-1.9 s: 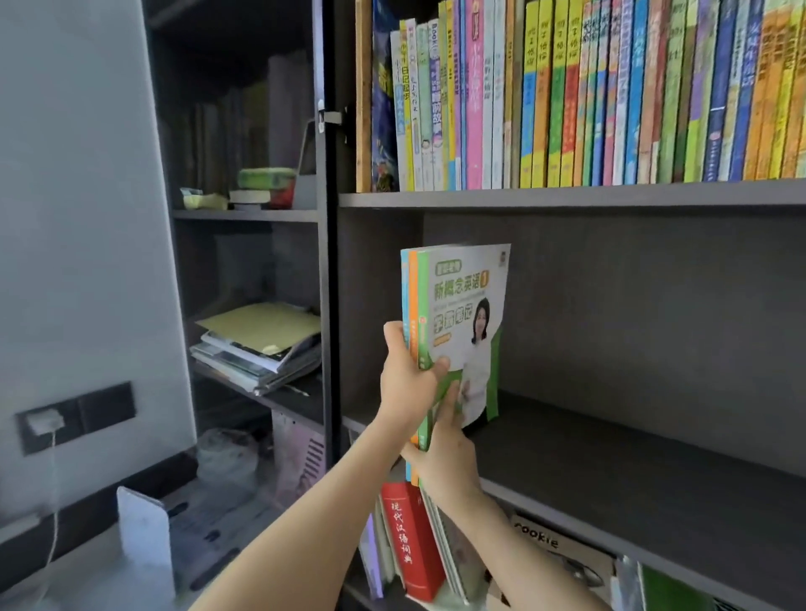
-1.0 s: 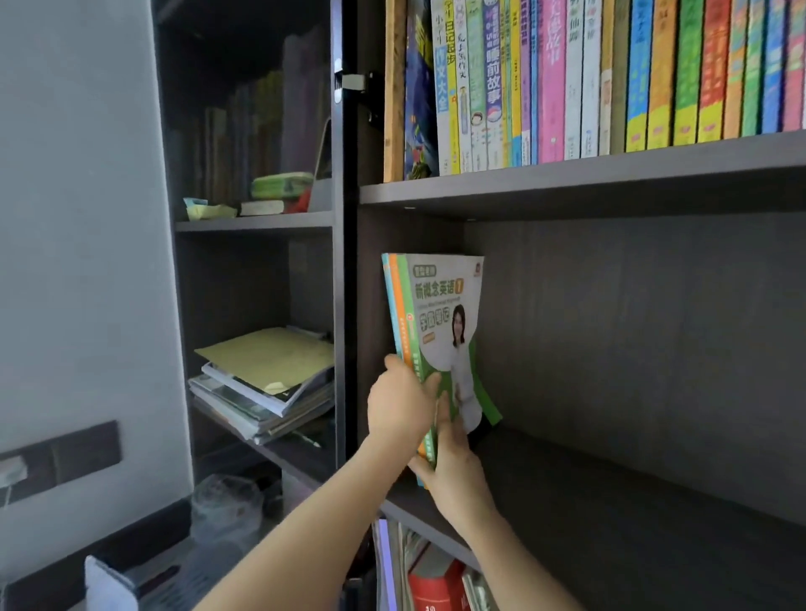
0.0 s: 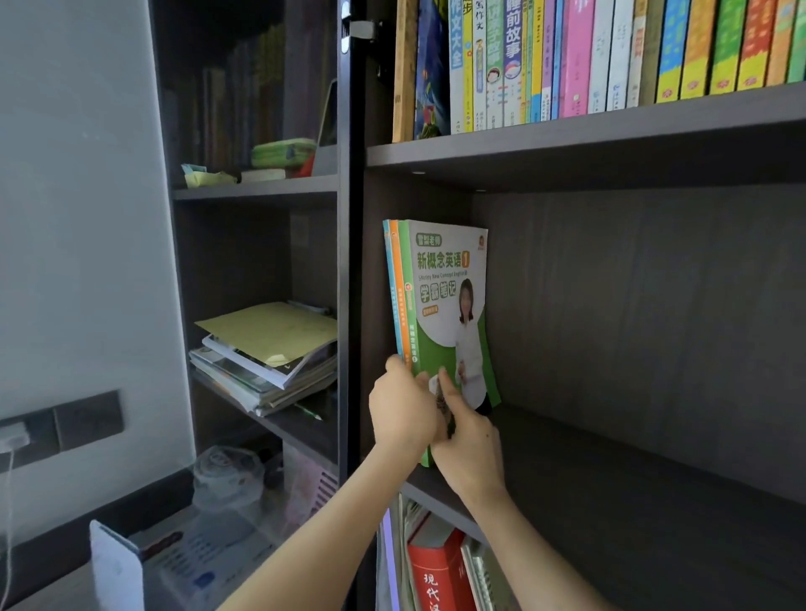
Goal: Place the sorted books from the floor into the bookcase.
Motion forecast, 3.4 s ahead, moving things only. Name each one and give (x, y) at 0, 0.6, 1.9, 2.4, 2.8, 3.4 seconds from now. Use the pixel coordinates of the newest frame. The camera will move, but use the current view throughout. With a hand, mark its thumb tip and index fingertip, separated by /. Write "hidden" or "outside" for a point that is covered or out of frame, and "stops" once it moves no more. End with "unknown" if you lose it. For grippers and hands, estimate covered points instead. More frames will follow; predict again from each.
left hand: (418, 367)/(411, 370) (415, 371)/(403, 365) outside outside outside outside
right hand: (428, 412)/(440, 363) (421, 421)/(432, 365) outside outside outside outside

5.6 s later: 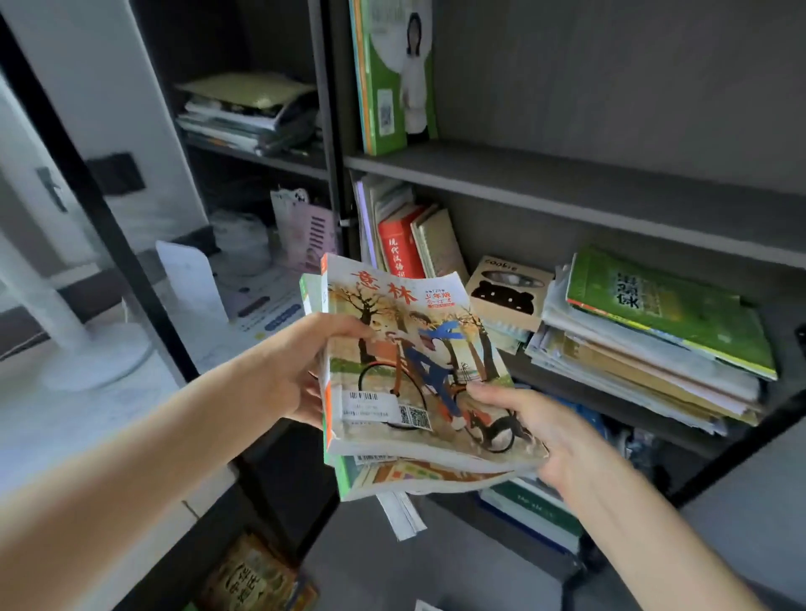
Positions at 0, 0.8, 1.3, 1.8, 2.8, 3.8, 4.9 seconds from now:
magazine with bicycle cover: (422, 365) outside (718, 20) (593, 83) (598, 66) (630, 78) (646, 83)
magazine with pink blossom cover: hidden hidden hidden hidden (529, 89) (543, 95) (567, 103)
magazine with girl in yellow cover: hidden hidden hidden hidden (553, 133) (579, 122) (584, 126)
pair of thick magazines with blue cover: hidden hidden hidden (550, 252) (551, 244) (569, 218) (560, 230)
right hand: (461, 399)/(454, 405) (746, 131)/(719, 176) (730, 79)/(714, 111) (622, 105)/(631, 145) (599, 166)/(596, 92) (573, 186)/(585, 141) (606, 177)/(609, 162)

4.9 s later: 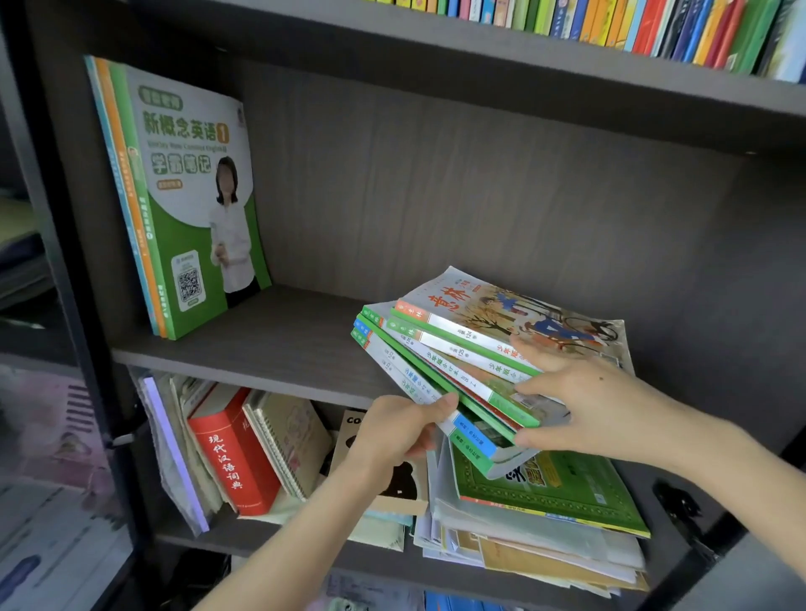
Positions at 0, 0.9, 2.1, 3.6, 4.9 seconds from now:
magazine with bicycle cover: (523, 328) (704, 370) (704, 370) (545, 332) (515, 342)
magazine with pink blossom cover: (460, 374) (431, 261) (211, 207) (190, 198) (190, 198)
magazine with girl in yellow cover: (460, 352) hidden (465, 345) (490, 368) (230, 322)
left hand: (453, 392)/(445, 421) (410, 275)/(428, 344) (187, 222)/(154, 231) (497, 371)/(506, 360) (247, 283)/(230, 276)
right hand: (507, 437)/(494, 393) (535, 273)/(539, 291) (194, 303)/(217, 259) (594, 417)/(563, 371) (270, 364)/(265, 301)

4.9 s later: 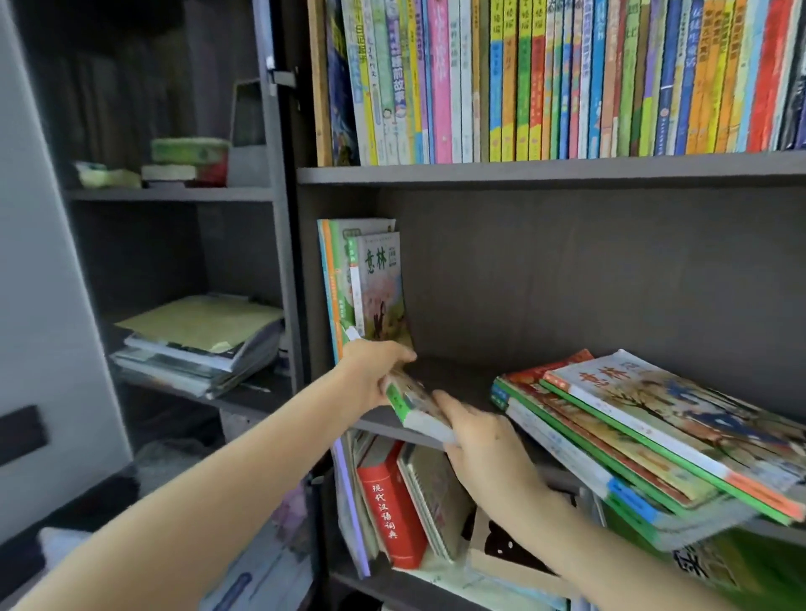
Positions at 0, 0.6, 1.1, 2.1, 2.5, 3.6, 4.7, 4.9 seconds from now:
magazine with bicycle cover: (686, 416) (686, 416) (686, 416) (686, 416) (681, 415) (450, 305) (388, 306) (383, 307)
magazine with girl in yellow cover: (403, 391) (408, 316) (393, 319) (363, 310) stops
left hand: (414, 361)/(399, 355) (406, 324)/(392, 301) (377, 326)/(368, 314) (464, 389)/(448, 412) (560, 447)/(556, 470) (440, 309)/(424, 295) (386, 323)/(383, 338) (460, 403)/(458, 420)
right hand: (436, 424)/(429, 374) (414, 380)/(424, 328) (361, 387)/(379, 350) (526, 412)/(524, 396) (714, 497)/(737, 426) (439, 393)/(465, 349) (403, 401)/(413, 383) (516, 426)/(523, 407)

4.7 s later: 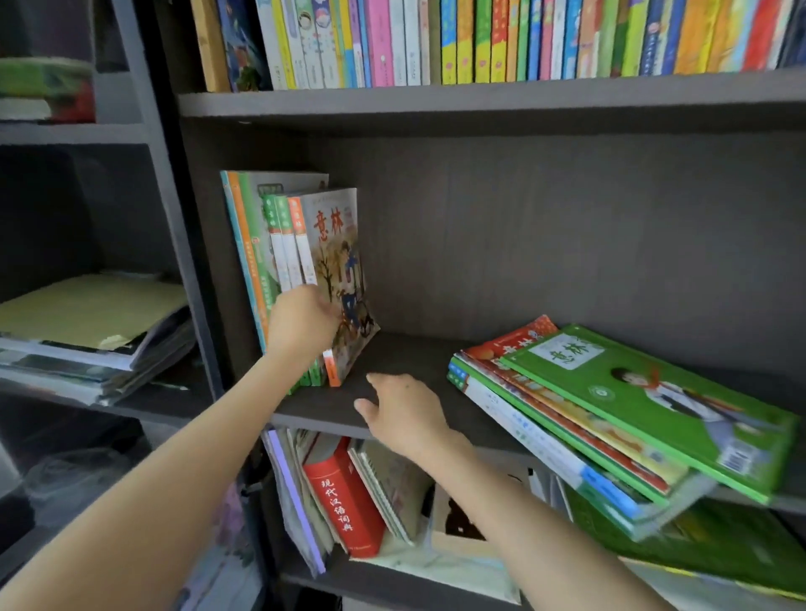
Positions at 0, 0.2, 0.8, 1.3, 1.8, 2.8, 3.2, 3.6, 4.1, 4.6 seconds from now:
pair of thick magazines with blue cover: (542, 441) (542, 441) (538, 439) (545, 439) (477, 363) (358, 279) (350, 281) (348, 280) (379, 283) (379, 283)
green magazine with boy cover: (655, 401) (655, 401) (673, 417) (695, 409) (783, 447) (603, 390) (603, 390) (603, 390) (689, 418) (706, 432)
green magazine with boy cover: hidden hidden (534, 412) (557, 412) (690, 508) hidden hidden hidden (569, 447) (596, 462)
red and yellow magazine: (573, 409) (573, 409) (542, 378) (541, 364) (541, 380) stops
left hand: (332, 302)/(329, 320) (423, 392)/(422, 411) (582, 432)/(596, 460) (575, 435)/(583, 455) (474, 352)/(479, 384) (356, 328)/(344, 327) (327, 346)/(323, 363) (327, 353)/(325, 374) (404, 376)/(406, 393) (590, 451)/(592, 494)
right hand: (357, 394)/(368, 370) (492, 423)/(496, 395) (587, 458)/(584, 413) (628, 448)/(613, 415) (614, 414)/(590, 393) (323, 315)/(332, 290) (320, 332)/(333, 306) (320, 340)/(344, 298) (556, 433)/(579, 372) (651, 473)/(652, 413)

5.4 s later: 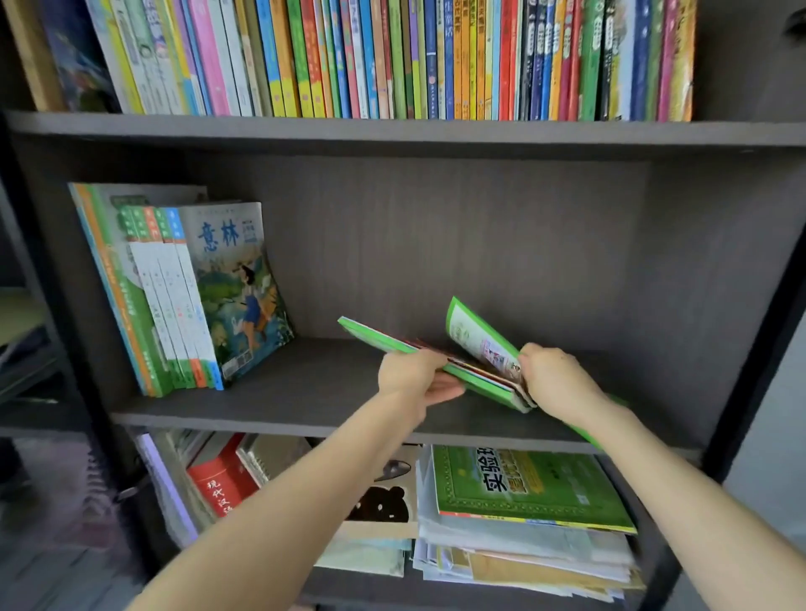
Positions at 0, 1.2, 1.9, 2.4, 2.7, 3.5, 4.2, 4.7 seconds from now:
green magazine with boy cover: (510, 359) (325, 431) (280, 355) (223, 375) (257, 358) (317, 316) (302, 310) (246, 296)
green magazine with boy cover: (435, 363) (246, 469) (232, 346) (162, 372) (177, 373) (306, 214) (252, 266) (215, 295)
orange-red magazine with child cover: hidden (417, 460) (357, 431) (390, 380) (480, 384) (510, 402) stops
left hand: (444, 361)/(445, 364) (252, 418)/(250, 427) (231, 305)/(229, 310) (198, 309)/(186, 323) (252, 289)/(240, 298) (235, 260)/(239, 273) (267, 290)/(245, 312) (218, 317)/(196, 331)
right hand: (536, 370)/(530, 370) (378, 399)/(390, 384) (367, 476)/(371, 490) (450, 375)/(447, 390) (500, 355)/(516, 345) (339, 307)/(345, 288) (235, 402)/(291, 324) (225, 379)/(242, 317)

